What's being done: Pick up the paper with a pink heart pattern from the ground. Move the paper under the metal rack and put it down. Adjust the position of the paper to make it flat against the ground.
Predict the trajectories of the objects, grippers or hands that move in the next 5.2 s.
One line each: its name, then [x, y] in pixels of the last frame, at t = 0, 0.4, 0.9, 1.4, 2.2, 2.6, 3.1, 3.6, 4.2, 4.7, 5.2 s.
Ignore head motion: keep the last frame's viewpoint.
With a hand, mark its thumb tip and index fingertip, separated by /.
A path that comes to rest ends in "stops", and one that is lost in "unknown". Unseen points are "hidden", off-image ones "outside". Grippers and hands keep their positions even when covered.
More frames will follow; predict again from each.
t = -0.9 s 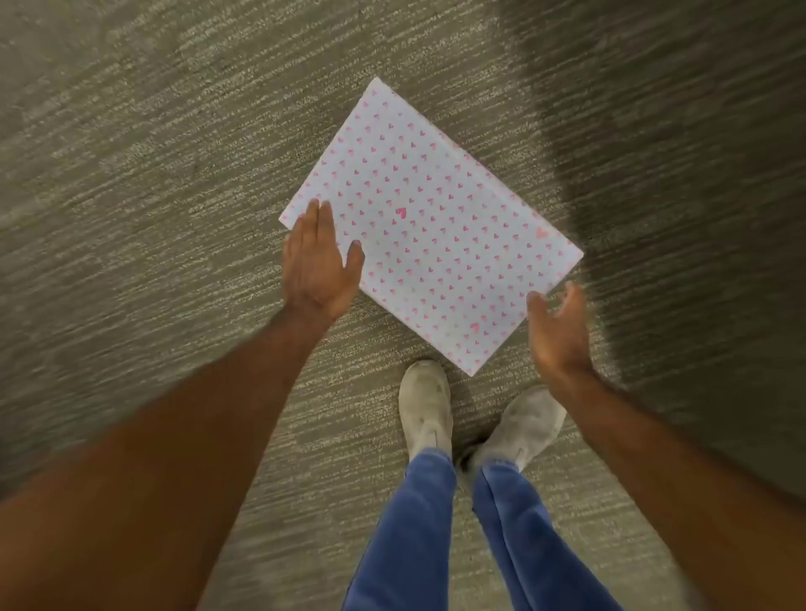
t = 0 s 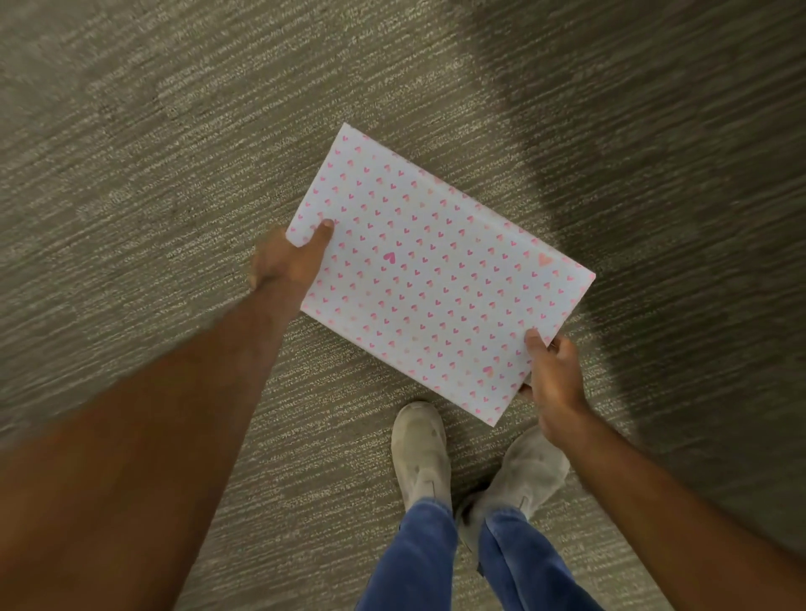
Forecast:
box wrapped in white paper with pink hearts: [431, 275] [529, 287] outside outside outside outside outside outside outside stops
left hand: [332, 217]/[308, 236] [393, 244]/[353, 260] [601, 254]/[526, 276] outside/[711, 218] outside/[801, 101] outside/[798, 94] outside/[797, 81] outside/[793, 81] outside/[739, 11] outside outside/[776, 16]
right hand: [534, 334]/[539, 335] [690, 343]/[690, 338] outside outside outside outside outside outside outside outside outside

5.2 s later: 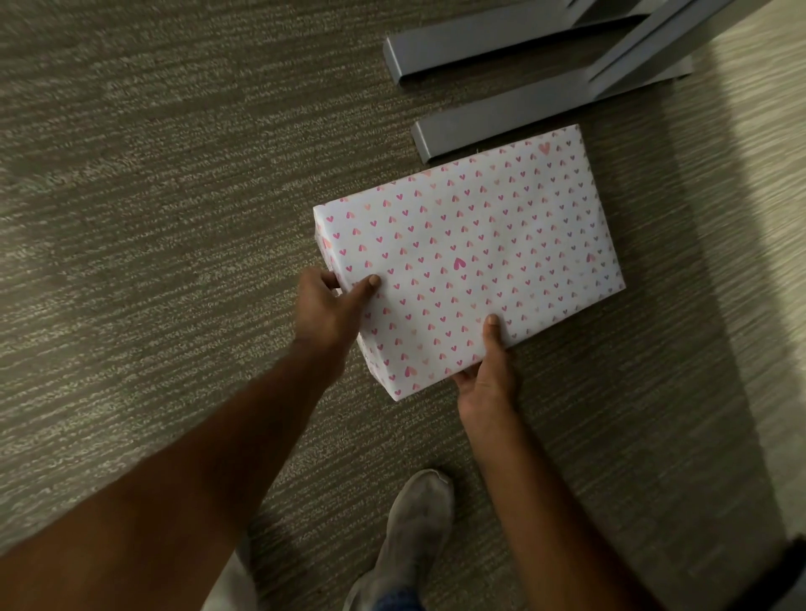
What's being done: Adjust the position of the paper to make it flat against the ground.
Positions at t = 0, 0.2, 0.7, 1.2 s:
box wrapped in white paper with pink hearts: [475, 257] [488, 245] [508, 220] [512, 216]
left hand: [372, 279]/[343, 279] [387, 268]/[359, 268] [412, 240]/[381, 241] [416, 235]/[386, 237]
right hand: [485, 320]/[484, 327] [500, 311]/[500, 317] [519, 287]/[518, 292] [522, 282]/[521, 287]

